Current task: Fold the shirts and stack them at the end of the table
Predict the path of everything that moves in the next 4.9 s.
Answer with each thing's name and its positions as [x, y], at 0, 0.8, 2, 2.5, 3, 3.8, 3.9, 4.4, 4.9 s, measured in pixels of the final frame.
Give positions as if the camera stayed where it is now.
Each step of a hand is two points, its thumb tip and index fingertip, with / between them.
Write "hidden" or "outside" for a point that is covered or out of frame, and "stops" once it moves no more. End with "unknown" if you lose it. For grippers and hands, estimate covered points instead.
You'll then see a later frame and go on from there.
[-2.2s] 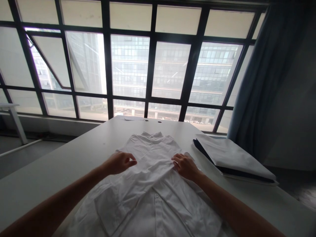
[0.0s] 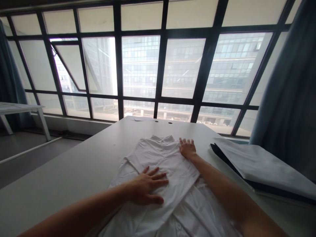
white button-up shirt: [160, 175] [160, 175] [178, 167] [185, 170] [174, 172] [170, 173] [170, 173] [172, 182] [179, 198]
left hand: [164, 205]/[170, 182] [155, 154]/[156, 148] [148, 159]/[144, 164] [164, 175]/[163, 181] [170, 192]/[166, 186] [154, 204]/[156, 197] [153, 198]/[153, 199] [164, 197]/[165, 195] [164, 205]/[168, 191]
right hand: [180, 146]/[181, 138] [194, 164]/[196, 159] [211, 173]/[208, 170] unknown

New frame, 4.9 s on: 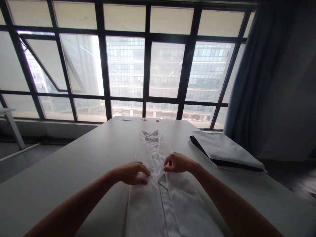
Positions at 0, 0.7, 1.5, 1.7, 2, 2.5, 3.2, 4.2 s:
white button-up shirt: [157, 172] [158, 161] [158, 161] [155, 161] [150, 157] [147, 154] stops
left hand: [148, 183]/[152, 174] [146, 147]/[146, 142] [146, 141]/[144, 136] [153, 156]/[155, 150] [154, 187]/[163, 172] [141, 202]/[157, 182] [147, 194]/[158, 176] [145, 181]/[153, 171]
right hand: [164, 170]/[164, 167] [147, 187]/[144, 168] [144, 166]/[145, 155] [147, 153]/[148, 146] [155, 161]/[152, 151] [169, 148]/[168, 143] [167, 139]/[170, 135] [174, 158]/[168, 155]

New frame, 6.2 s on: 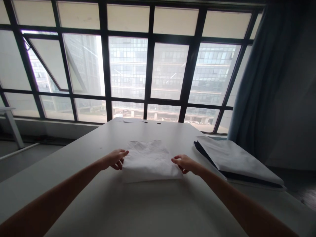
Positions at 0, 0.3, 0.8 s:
left hand: [132, 152]/[128, 155] [132, 171]/[130, 165] [132, 180]/[129, 176]
right hand: [170, 159]/[173, 160] [176, 174]/[175, 165] [176, 177]/[176, 170]

